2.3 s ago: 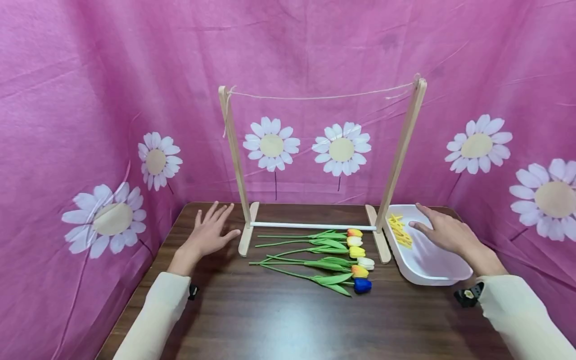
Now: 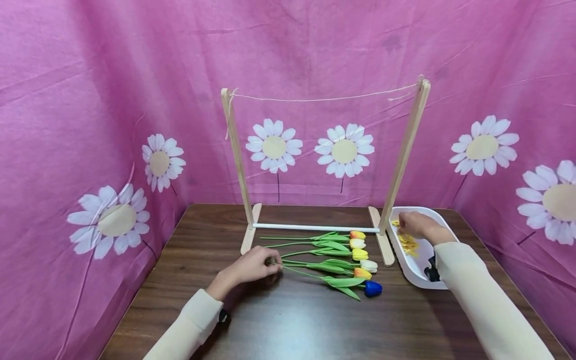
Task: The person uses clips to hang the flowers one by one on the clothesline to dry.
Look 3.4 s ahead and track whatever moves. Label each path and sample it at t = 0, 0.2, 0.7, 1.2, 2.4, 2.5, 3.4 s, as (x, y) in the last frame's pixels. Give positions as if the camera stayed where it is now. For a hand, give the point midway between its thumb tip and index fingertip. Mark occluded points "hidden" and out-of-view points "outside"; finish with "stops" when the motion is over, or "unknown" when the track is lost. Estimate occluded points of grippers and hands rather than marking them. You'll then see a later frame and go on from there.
blue tulip: (334, 281) (335, 280) (322, 271) (316, 259) (268, 199) (266, 194) (262, 153)
yellow clothespin: (401, 224) (402, 224) (409, 212) (407, 211) (340, 181) (331, 173) (266, 93)
left hand: (287, 271) (289, 266) (291, 243) (303, 238) (273, 165) (271, 159) (263, 112)
right hand: (410, 233) (411, 229) (414, 216) (409, 214) (342, 183) (334, 175) (274, 77)

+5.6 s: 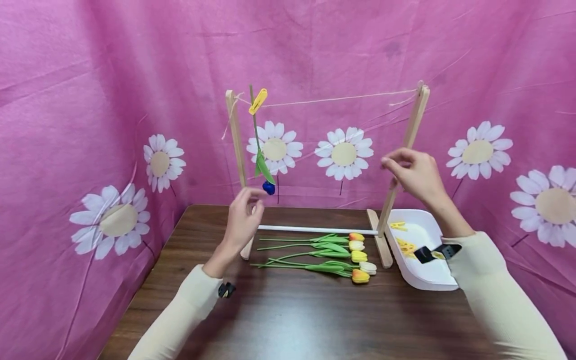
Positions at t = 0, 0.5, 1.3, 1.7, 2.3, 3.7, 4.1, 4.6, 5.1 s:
orange-yellow tulip: (321, 267) (321, 267) (321, 267) (322, 266) (323, 266) (320, 250) (309, 236) (302, 212) (290, 185)
yellow clothespin: hidden hidden hidden (404, 242) (403, 228) (408, 195) (393, 199) (358, 184) (317, 152)
left hand: (268, 198) (274, 241) (284, 267) (285, 267) (285, 259) (299, 226) (305, 209) (302, 179) (297, 143)
right hand: (390, 159) (419, 215) (418, 254) (415, 251) (413, 235) (409, 197) (394, 199) (360, 183) (324, 148)

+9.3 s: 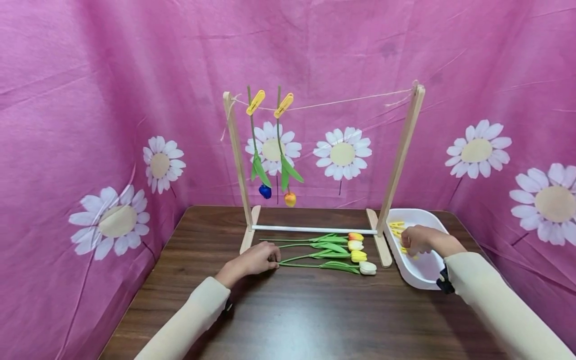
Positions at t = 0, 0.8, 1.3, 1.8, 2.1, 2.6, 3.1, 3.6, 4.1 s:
white tulip: (328, 266) (328, 259) (319, 249) (314, 241) (313, 237) (304, 221) (305, 192) (306, 165) (305, 156)
yellow clothespin: (405, 247) (410, 227) (406, 215) (401, 202) (402, 195) (392, 190) (359, 173) (333, 139) (316, 103)
left hand: (283, 268) (287, 250) (283, 224) (294, 218) (302, 219) (307, 200) (310, 163) (312, 131) (311, 121)
right hand: (420, 255) (416, 236) (412, 219) (411, 205) (413, 197) (400, 190) (367, 171) (343, 132) (326, 92)

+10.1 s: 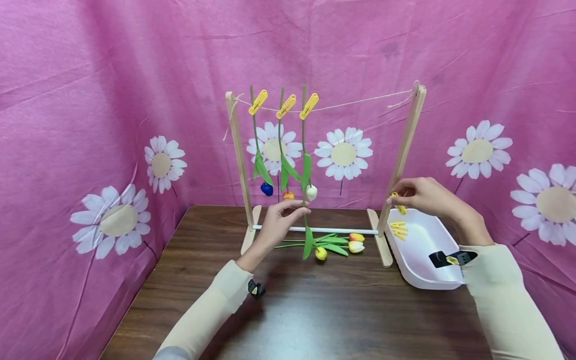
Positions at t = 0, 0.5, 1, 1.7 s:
yellow tulip: (309, 231) (316, 210) (326, 180) hidden
yellow clothespin: (398, 202) (364, 178) (350, 145) hidden
left hand: (314, 209) (326, 185) (335, 151) unknown
right hand: (398, 201) (373, 179) (360, 140) unknown

